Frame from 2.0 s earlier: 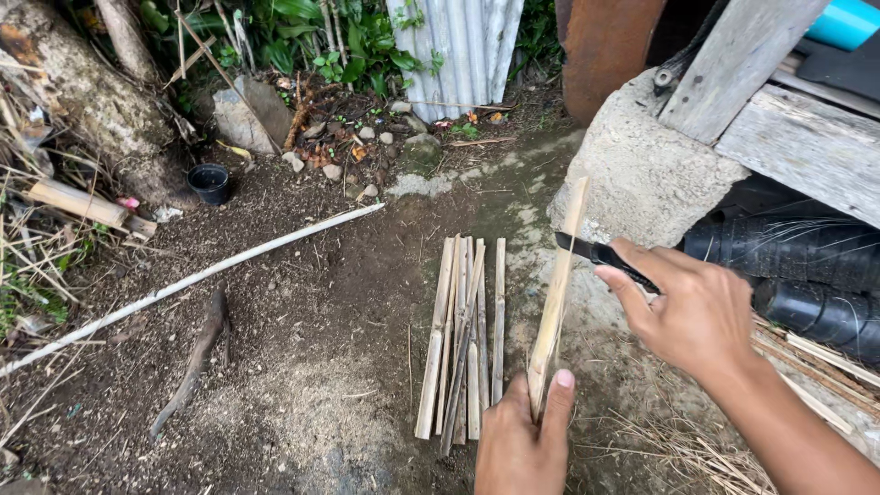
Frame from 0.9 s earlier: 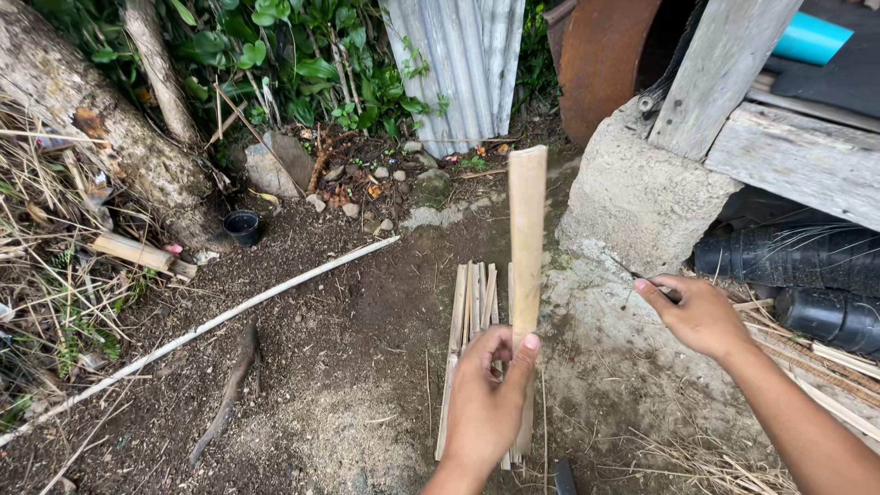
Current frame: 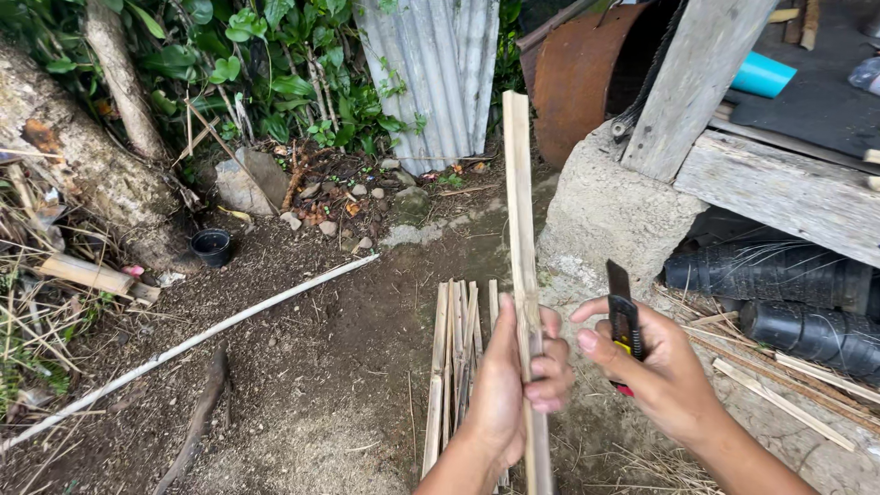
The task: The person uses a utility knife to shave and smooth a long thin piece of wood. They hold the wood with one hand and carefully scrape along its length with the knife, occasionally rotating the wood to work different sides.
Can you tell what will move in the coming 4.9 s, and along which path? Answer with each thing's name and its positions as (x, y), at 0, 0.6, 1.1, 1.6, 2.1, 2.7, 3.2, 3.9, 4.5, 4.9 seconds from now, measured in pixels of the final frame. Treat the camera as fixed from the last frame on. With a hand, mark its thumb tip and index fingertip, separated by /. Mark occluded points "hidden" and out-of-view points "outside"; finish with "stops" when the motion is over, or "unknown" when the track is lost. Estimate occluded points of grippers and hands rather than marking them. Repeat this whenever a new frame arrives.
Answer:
pale bamboo strip: (527, 309) (567, 313) (559, 311) (540, 317) (555, 346) (569, 350) (568, 339) (574, 332) (562, 327) (561, 337)
black and yellow utility knife: (624, 327) (631, 307) (599, 336) (616, 298) (614, 314) (607, 349) (602, 337) (601, 309) (586, 337) (582, 354)
left hand: (502, 302)/(554, 338) (545, 338)/(586, 370) (544, 331)/(576, 363) (525, 335)/(559, 361) (534, 362)/(575, 396) (554, 359)/(549, 354) (554, 347)/(551, 337) (562, 345)/(557, 345) (564, 344)/(551, 350) (554, 349)/(545, 358)
right hand: (585, 338)/(573, 319) (588, 325)/(583, 306) (584, 342)/(571, 309) (597, 297)/(593, 283) (582, 330)/(570, 336) (577, 351)/(589, 353) (576, 339)/(579, 333) (581, 319)/(588, 337) (574, 341)/(577, 334) (573, 359)/(580, 356)

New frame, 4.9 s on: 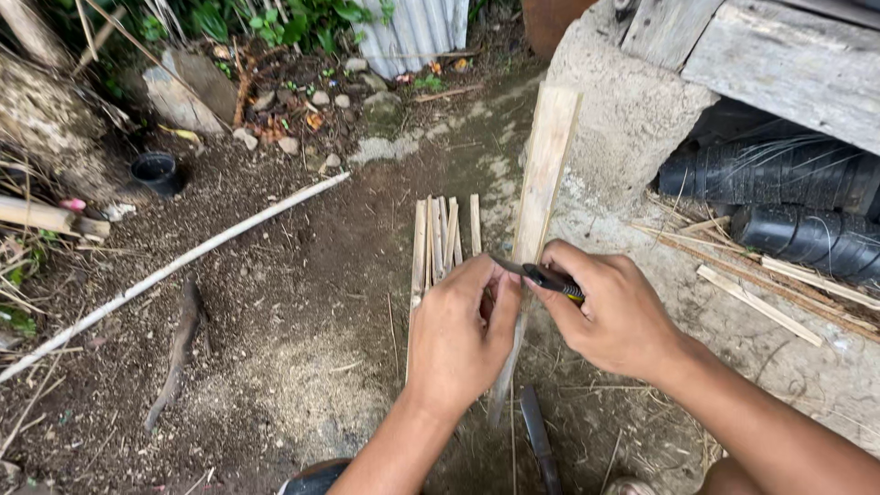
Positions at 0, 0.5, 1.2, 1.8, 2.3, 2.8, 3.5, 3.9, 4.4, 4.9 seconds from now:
pale bamboo strip: (524, 261) (508, 270) (527, 263) (511, 256) (517, 276) (525, 294) (532, 316) (542, 333) (490, 307) (486, 312)
black and yellow utility knife: (550, 279) (538, 267) (568, 222) (538, 246) (542, 248) (560, 218) (597, 203) (630, 215) (592, 225) (538, 243)
left hand: (513, 277)/(502, 288) (464, 259)/(475, 283) (498, 270)/(494, 263) (519, 273)/(525, 283) (522, 301)/(529, 315) (528, 327)/(526, 339) (528, 354)/(521, 366) (534, 371)/(531, 374) (491, 337)/(513, 362) (477, 336)/(502, 373)
right hand: (539, 286)/(548, 281) (514, 270)/(519, 270) (538, 239)/(544, 255) (540, 263)/(533, 223) (548, 252)/(542, 221) (565, 230)/(568, 207) (580, 213)/(586, 197) (615, 213)/(621, 203) (585, 235)/(581, 214) (544, 258)/(544, 228)

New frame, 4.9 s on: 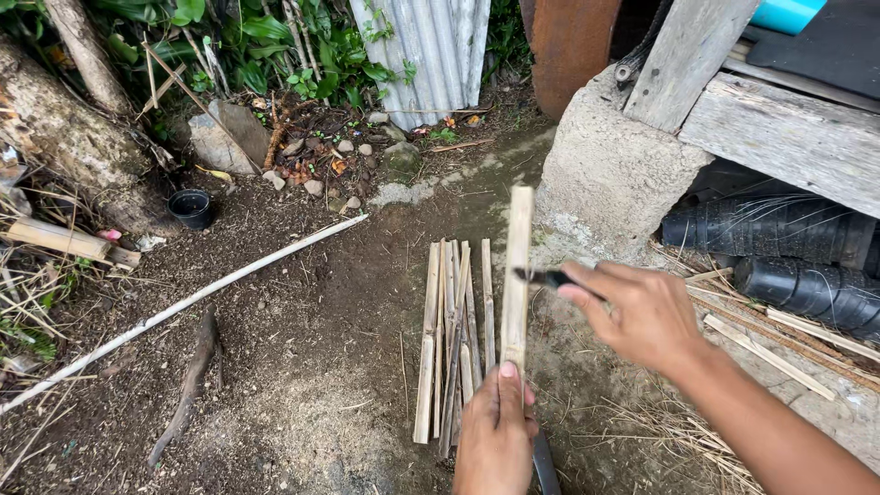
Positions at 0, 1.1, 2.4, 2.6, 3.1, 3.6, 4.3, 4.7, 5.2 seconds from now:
pale bamboo strip: (513, 344) (538, 360) (546, 398) (532, 372) (513, 336) (526, 335) (539, 356) (542, 368) (531, 367)
black and yellow utility knife: (562, 281) (595, 275) (663, 279) (648, 278) (549, 355) (563, 321) (577, 326) (583, 323) (563, 361)
left hand: (505, 366)/(528, 404) (529, 387)/(539, 430) (531, 429)/(550, 474) (522, 402)/(544, 431) (503, 361)/(513, 361) (512, 345)/(531, 364) (517, 386)/(527, 396) (522, 379)/(519, 386) (516, 369)/(512, 376)
right hand: (568, 294)/(567, 267) (583, 288)/(582, 269) (642, 272)/(645, 266) (633, 279)/(626, 268) (557, 367)/(547, 332) (567, 335)/(561, 308) (580, 340)/(573, 315) (575, 334)/(570, 311) (569, 349)/(562, 322)

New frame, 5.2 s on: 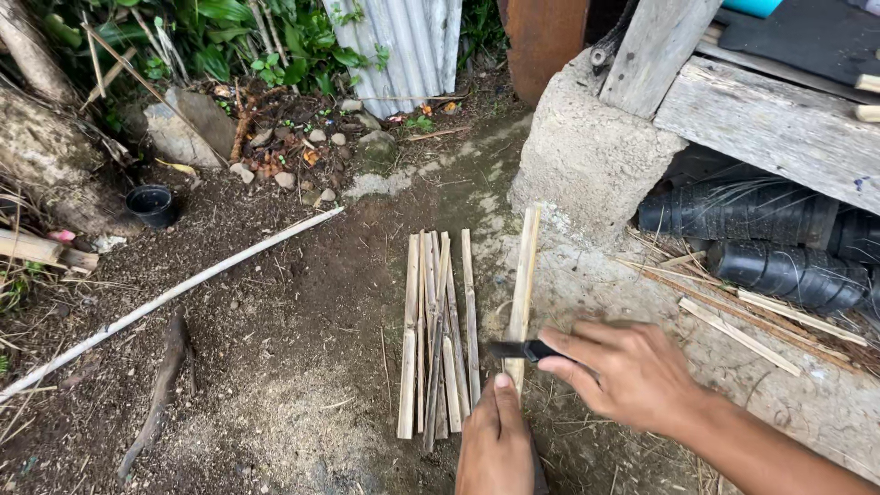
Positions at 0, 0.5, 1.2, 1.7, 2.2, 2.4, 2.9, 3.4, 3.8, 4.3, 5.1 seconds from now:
pale bamboo strip: (514, 360) (509, 364) (519, 376) (521, 388) (511, 369) (494, 346) (486, 357) (507, 405) (509, 422) (510, 424) (522, 433)
black and yellow utility knife: (546, 353) (553, 309) (575, 277) (591, 268) (609, 271) (554, 322) (527, 324) (534, 410) (521, 427) (524, 380) (534, 371)
left hand: (498, 364)/(494, 370) (493, 384)/(484, 394) (501, 395)/(505, 415) (504, 400)/(517, 432) (518, 395)/(512, 397) (503, 372)/(516, 370) (493, 375)/(506, 387) (509, 434)/(529, 441) (513, 457)/(531, 471) (510, 460)/(528, 476) (524, 471)/(541, 492)
right hand: (551, 341)/(544, 313) (553, 321)/(546, 296) (566, 297)/(565, 279) (588, 276)/(593, 266) (600, 276)/(595, 269) (552, 334)/(537, 301) (531, 344)/(518, 313) (536, 424)/(520, 398) (521, 433)/(512, 404) (523, 394)/(516, 372) (537, 366)/(530, 343)

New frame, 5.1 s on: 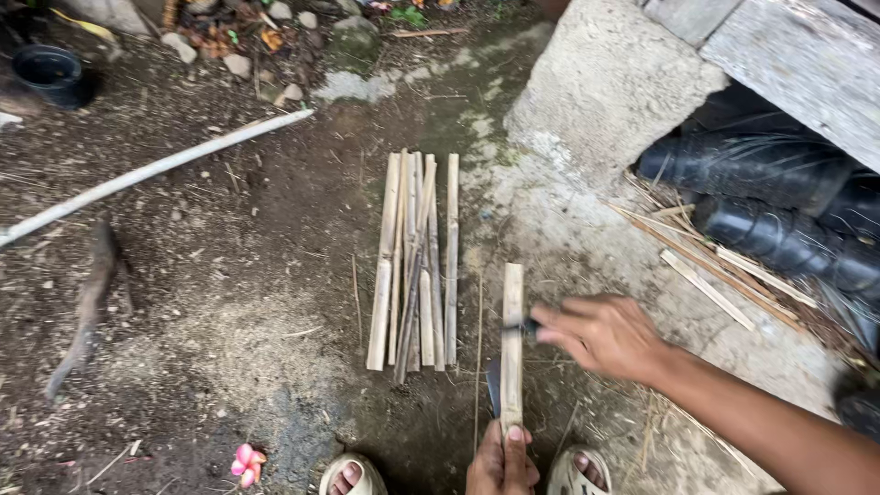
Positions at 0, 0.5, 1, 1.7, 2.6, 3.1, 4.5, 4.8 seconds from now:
pale bamboo strip: (512, 385) (525, 395) (543, 402) (521, 366) (519, 386) (535, 390) (531, 309) (604, 248)
black and yellow utility knife: (536, 327) (566, 285) (620, 326) (582, 368) (536, 353) (558, 321) (645, 248) (689, 254)
left hand: (512, 424)/(524, 443) (527, 437)/(540, 453) (545, 440)/(564, 447) (531, 402)/(549, 402) (522, 420)/(533, 432) (536, 417)/(544, 432) (535, 336)/(560, 337) (606, 272)/(629, 276)
right hand: (542, 323)/(534, 295) (558, 289)/(551, 266) (587, 327)/(593, 323) (588, 390)/(565, 346) (545, 346)/(535, 308) (558, 326)/(555, 288) (629, 274)/(612, 276) (662, 278)/(633, 246)

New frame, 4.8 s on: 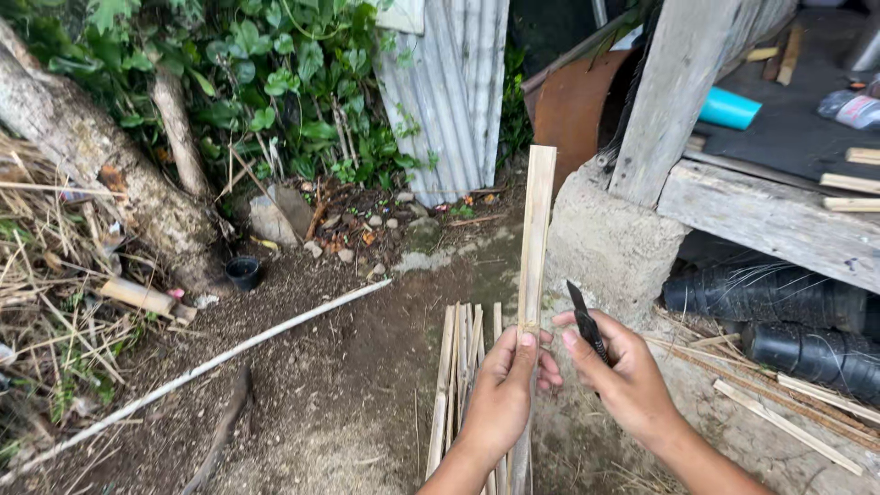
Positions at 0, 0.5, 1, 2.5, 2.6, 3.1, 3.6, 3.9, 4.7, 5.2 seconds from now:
pale bamboo strip: (528, 323) (538, 332) (503, 316) (496, 326) (494, 329) (488, 321) (494, 328) stops
black and yellow utility knife: (587, 326) (583, 315) (539, 342) (532, 343) (531, 345) (520, 342) (525, 341) (518, 340) (516, 344) (527, 334)
left hand: (529, 336)/(552, 343) (535, 353)/(553, 365) (506, 340)/(516, 351) (515, 344)/(528, 357) (512, 343)/(522, 357) (508, 345)/(497, 338) (511, 347)/(519, 356) (511, 345)/(513, 352) (505, 341)/(505, 357) (512, 336)/(516, 357)
right hand: (569, 340)/(558, 326) (552, 326)/(549, 329) (536, 349)/(530, 324) (533, 359)/(516, 322) (534, 360)/(514, 324) (529, 355)/(514, 322) (525, 355)/(519, 319) (525, 355)/(515, 323) (519, 360)/(508, 325) (527, 353)/(517, 318)

